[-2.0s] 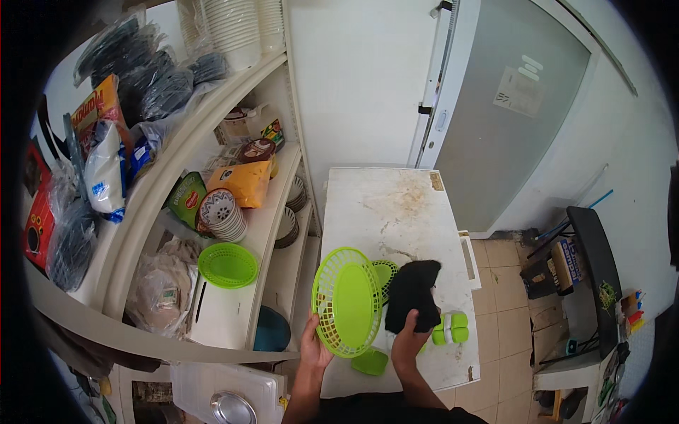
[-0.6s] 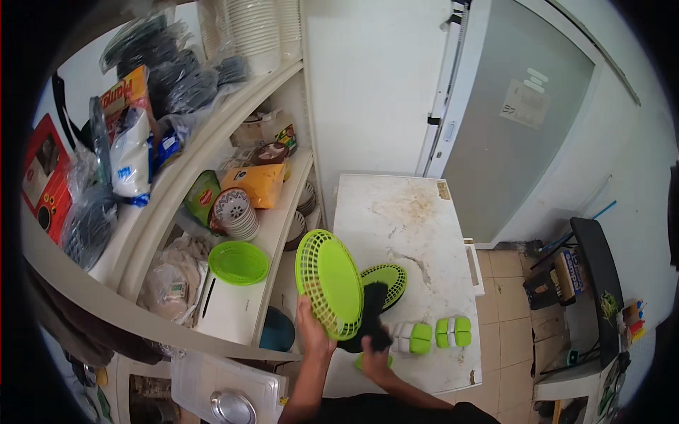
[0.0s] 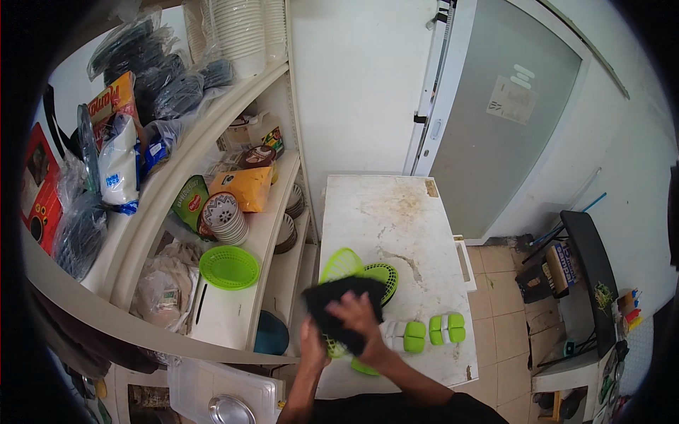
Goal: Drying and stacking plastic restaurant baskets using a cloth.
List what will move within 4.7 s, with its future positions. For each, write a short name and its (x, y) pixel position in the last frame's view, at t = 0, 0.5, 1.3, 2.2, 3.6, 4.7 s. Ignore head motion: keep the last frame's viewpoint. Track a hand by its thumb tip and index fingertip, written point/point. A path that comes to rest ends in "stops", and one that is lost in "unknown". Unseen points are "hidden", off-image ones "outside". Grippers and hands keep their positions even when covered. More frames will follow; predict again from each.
black cloth: (342, 307) (354, 303) (371, 296) (348, 308) (282, 281) (369, 318)
green oval plastic basket: (339, 284) (377, 314) (354, 305) (349, 314) (232, 270) (230, 266)
left hand: (331, 325)/(335, 312) (357, 331)/(340, 303) (339, 345)/(333, 308) (329, 337)/(332, 312) (236, 290)/(218, 294) (345, 291)/(340, 281)
right hand: (345, 325)/(341, 307) (373, 316)/(373, 303) (357, 297)/(353, 294) (341, 325)/(343, 303) (270, 264)/(274, 262) (388, 303)/(383, 304)

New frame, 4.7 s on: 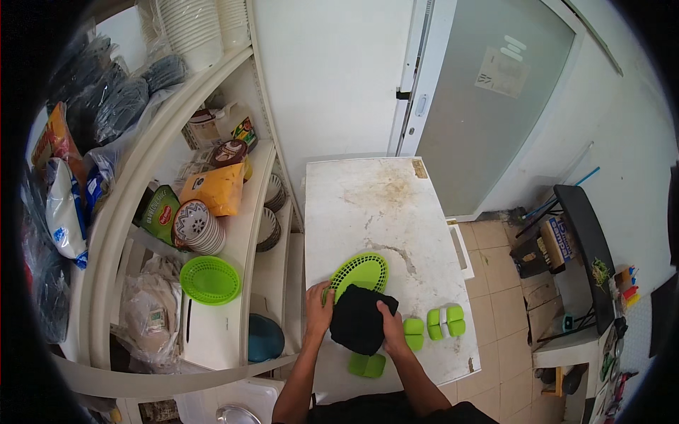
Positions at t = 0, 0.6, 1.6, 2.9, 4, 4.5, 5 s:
black cloth: (361, 319) (400, 314) (372, 280) (389, 319) (332, 332) (349, 307) (356, 371)
green oval plastic basket: (358, 278) (349, 288) (350, 327) (365, 323) (356, 315) (341, 339) (286, 309)
left hand: (333, 292)/(327, 281) (318, 301)/(326, 303) (326, 345)/(336, 344) (352, 340)/(331, 308) (333, 349)/(336, 322) (335, 364)/(313, 312) (273, 333)/(282, 307)
right hand: (380, 303)/(375, 302) (422, 304)/(414, 297) (359, 303)/(354, 285) (365, 321)/(372, 305) (325, 365)/(306, 348) (351, 306)/(351, 278) (339, 367)/(329, 356)

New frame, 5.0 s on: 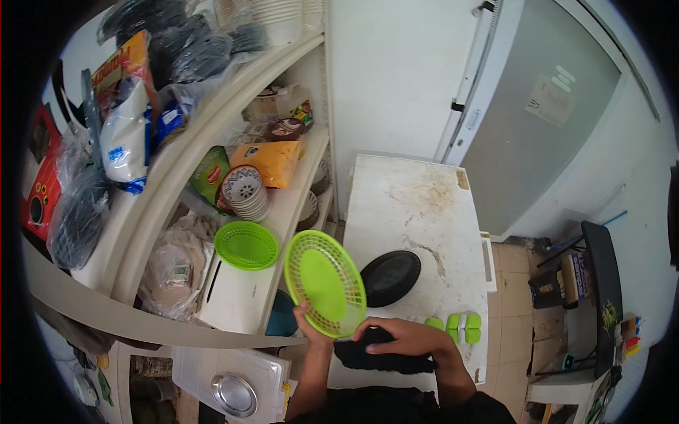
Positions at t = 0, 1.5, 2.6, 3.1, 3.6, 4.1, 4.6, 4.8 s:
black cloth: (382, 354) (356, 299) (411, 314) (400, 312) (428, 280) (391, 305) (418, 276) (438, 262)
green oval plastic basket: (325, 284) (249, 242) stops
black oval plastic basket: (389, 278) (389, 278) (405, 292) (407, 282) (398, 321) (411, 272) (384, 318) (402, 307)
left hand: (305, 305)/(318, 283) (279, 268)/(253, 266) (396, 311)/(394, 291) (366, 308)/(382, 301) (369, 332)/(380, 326) (367, 318)/(361, 299) (350, 320)/(367, 312) (349, 311)/(358, 296)
right hand: (367, 347)/(358, 335) (386, 278)/(366, 278) (416, 313)/(418, 306) (380, 340)/(380, 309) (414, 290)/(417, 273) (358, 336)/(354, 306) (399, 310)/(400, 281) (451, 275)/(434, 268)

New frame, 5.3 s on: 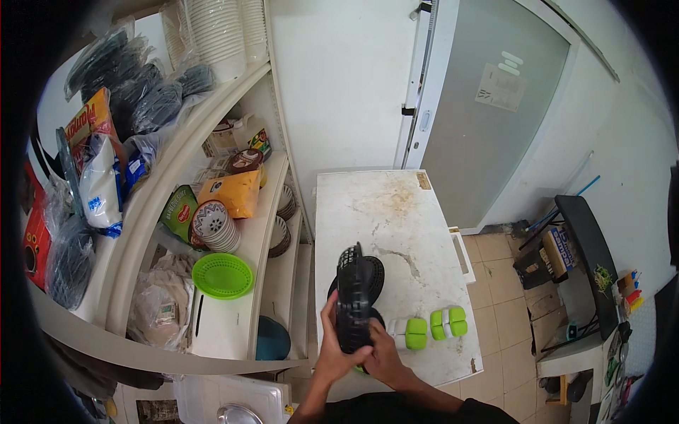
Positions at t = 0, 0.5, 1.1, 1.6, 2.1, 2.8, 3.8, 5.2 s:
black cloth: (376, 322) (356, 320) (384, 282) (345, 328) (332, 331) (342, 333) (362, 327) (358, 311)
black oval plastic basket: (353, 299) (340, 313) (367, 341) (345, 305) (317, 303) (213, 283) (220, 275) (220, 275)
black oval plastic basket: (371, 278) (371, 278) (371, 278) (371, 278) (371, 278) (371, 278) (350, 274) (338, 275)
left hand: (379, 352)/(333, 297) (308, 340)/(337, 315) (355, 353)/(351, 314) (320, 334)/(322, 295) (297, 331)/(316, 308) (201, 296)/(200, 291) (353, 302)/(345, 270) (320, 308)/(323, 295)
right hand: (356, 348)/(352, 325) (348, 339)/(342, 320) (368, 312)/(364, 289) (343, 355)/(340, 333) (328, 331)/(329, 312) (337, 311)/(334, 306) (364, 306)/(362, 301) (351, 344)/(338, 324)

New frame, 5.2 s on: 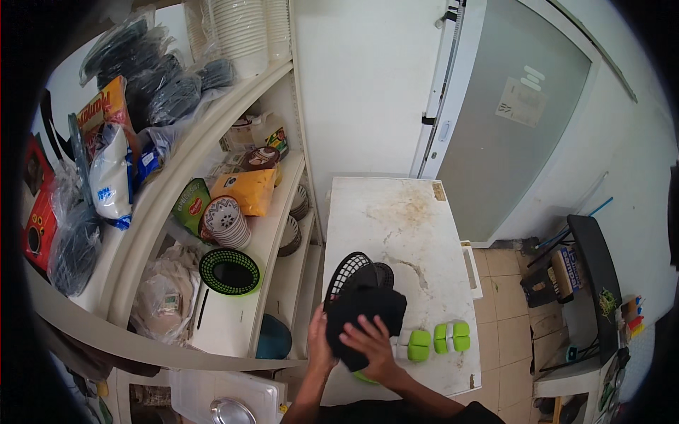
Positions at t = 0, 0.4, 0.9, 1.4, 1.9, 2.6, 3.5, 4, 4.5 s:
black cloth: (364, 319) (392, 314) (388, 308) (397, 279) (378, 289) (405, 282) (356, 337) (350, 330) (350, 335)
black oval plastic basket: (349, 288) (364, 296) (368, 293) (370, 326) (357, 325) (374, 318) (343, 313) (354, 343) (345, 321)
left hand: (326, 313)/(330, 300) (337, 291)/(341, 280) (351, 310)/(365, 304) (355, 338)/(365, 332) (328, 319)/(351, 310) (338, 325)/(327, 303) (332, 345)/(328, 303) (324, 327)/(345, 316) (331, 349)/(328, 312)
right hand: (354, 352)/(343, 331) (399, 311)/(397, 304) (373, 333)/(375, 306) (391, 286)/(389, 275) (357, 314)/(360, 282) (408, 300)/(399, 290) (341, 319)/(341, 310) (360, 330)/(345, 304) (346, 339)/(338, 317)

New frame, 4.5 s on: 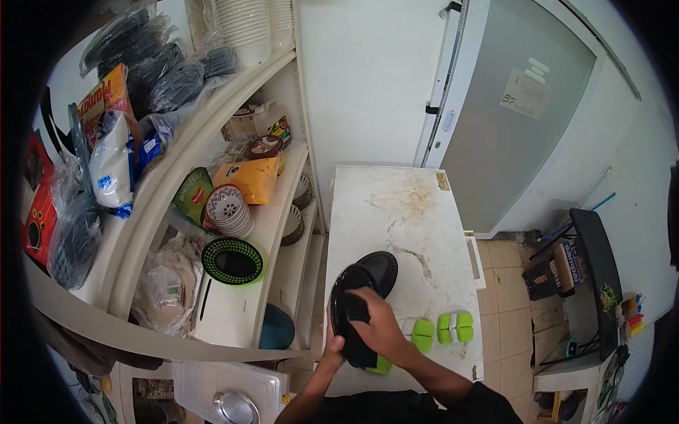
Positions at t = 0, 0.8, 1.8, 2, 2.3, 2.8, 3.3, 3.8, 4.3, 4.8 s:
black cloth: (356, 323) (320, 324) (324, 327) (352, 329) (380, 331) (397, 320) (416, 284) (370, 291) (370, 312) (362, 294)
black oval plastic basket: (351, 310) (271, 280) (233, 261) stops
black oval plastic basket: (377, 272) (377, 272) (377, 272) (377, 272) (372, 278) (381, 280) (365, 296) (353, 313) (332, 283) (354, 301)
left hand: (337, 338)/(333, 301) (252, 298)/(246, 281) (233, 281)/(213, 281) (284, 284)/(261, 276) (373, 303)/(348, 274) (376, 318)/(355, 281) (329, 317)/(341, 300) (333, 327)/(341, 318) (308, 304)/(324, 294) (340, 321)/(352, 319)
right hand: (352, 328)/(345, 305) (323, 306)/(314, 278) (332, 319)/(324, 296) (361, 318)/(360, 304) (388, 320)/(389, 310) (406, 311)/(414, 296) (403, 303)/(413, 280) (357, 324)/(353, 299) (364, 317)/(366, 301) (344, 324)/(339, 301)

